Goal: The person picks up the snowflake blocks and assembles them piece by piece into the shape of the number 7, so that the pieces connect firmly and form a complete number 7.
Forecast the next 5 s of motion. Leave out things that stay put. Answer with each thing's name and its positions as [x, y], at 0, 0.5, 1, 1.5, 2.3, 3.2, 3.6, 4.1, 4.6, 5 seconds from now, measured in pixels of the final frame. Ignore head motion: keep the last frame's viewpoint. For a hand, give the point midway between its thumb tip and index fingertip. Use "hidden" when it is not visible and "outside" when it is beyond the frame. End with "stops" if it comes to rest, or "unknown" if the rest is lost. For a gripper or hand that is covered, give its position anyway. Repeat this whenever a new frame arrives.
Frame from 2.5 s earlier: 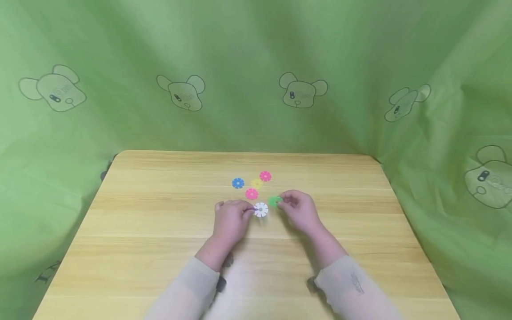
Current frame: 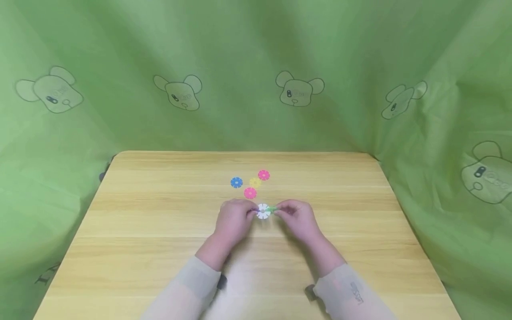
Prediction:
multicolored snowflake block chain: [261, 212] [219, 219] [214, 220] stops
green snowflake block: [270, 210] [266, 212] [263, 214] [260, 214] [260, 214] [258, 211] stops
pink snowflake block: [250, 193] [250, 193] [250, 193] [250, 193] [254, 195] [270, 196] [274, 201] [272, 207] stops
right hand: [287, 210] [282, 211] [282, 191] [267, 191] [265, 193] [282, 192] [287, 196] [286, 201] stops

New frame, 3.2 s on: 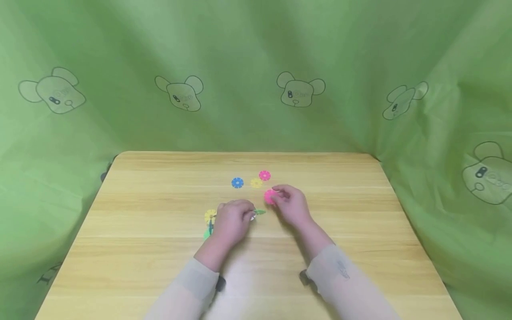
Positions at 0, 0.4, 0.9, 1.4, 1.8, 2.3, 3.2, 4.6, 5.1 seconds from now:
multicolored snowflake block chain: [210, 221] [210, 220] [210, 220] [211, 219] [211, 218] [212, 218] [205, 216] [195, 218] [196, 219]
green snowflake block: [259, 212] [258, 210] [258, 209] [260, 210] [260, 209] [261, 212] [255, 209] [245, 208] [245, 209]
pink snowflake block: [270, 196] [275, 202] [273, 207] [273, 210] [273, 210] [272, 213] [264, 210] [251, 207] [252, 208]
left hand: [268, 209] [267, 208] [267, 206] [269, 207] [270, 208] [271, 209] [267, 206] [256, 205] [256, 206]
right hand: [283, 192] [288, 196] [287, 202] [286, 204] [285, 205] [284, 207] [277, 204] [280, 172] [281, 176]

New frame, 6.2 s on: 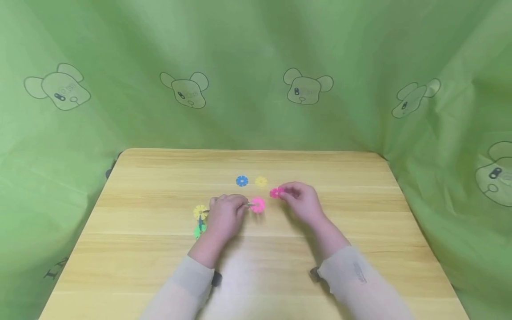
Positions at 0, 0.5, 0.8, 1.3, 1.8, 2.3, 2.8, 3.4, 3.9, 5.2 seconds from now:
magenta snowflake block: [276, 193] [273, 203] [271, 204] [271, 206] [270, 208] [265, 209] [255, 209] stops
yellow snowflake block: [261, 181] [261, 181] [261, 181] [261, 181] [261, 181] [261, 181] [261, 181] [261, 181] [263, 181] [270, 204]
left hand: [261, 202] [262, 202] [263, 203] [266, 205] [267, 206] [275, 207] [266, 207] stops
right hand: [291, 191] [287, 202] [286, 203] [286, 206] [286, 208] [277, 209] [284, 178] [277, 178] [275, 180] [287, 201]

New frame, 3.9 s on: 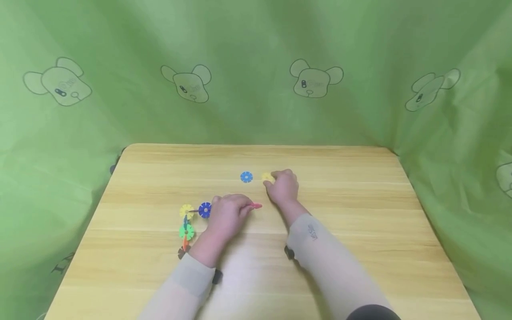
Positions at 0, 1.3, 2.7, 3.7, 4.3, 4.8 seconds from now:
yellow snowflake block: [268, 178] [275, 204] [273, 209] [262, 205] stops
right hand: [280, 177] [293, 199] [289, 204] [279, 183] [263, 175] [271, 179]

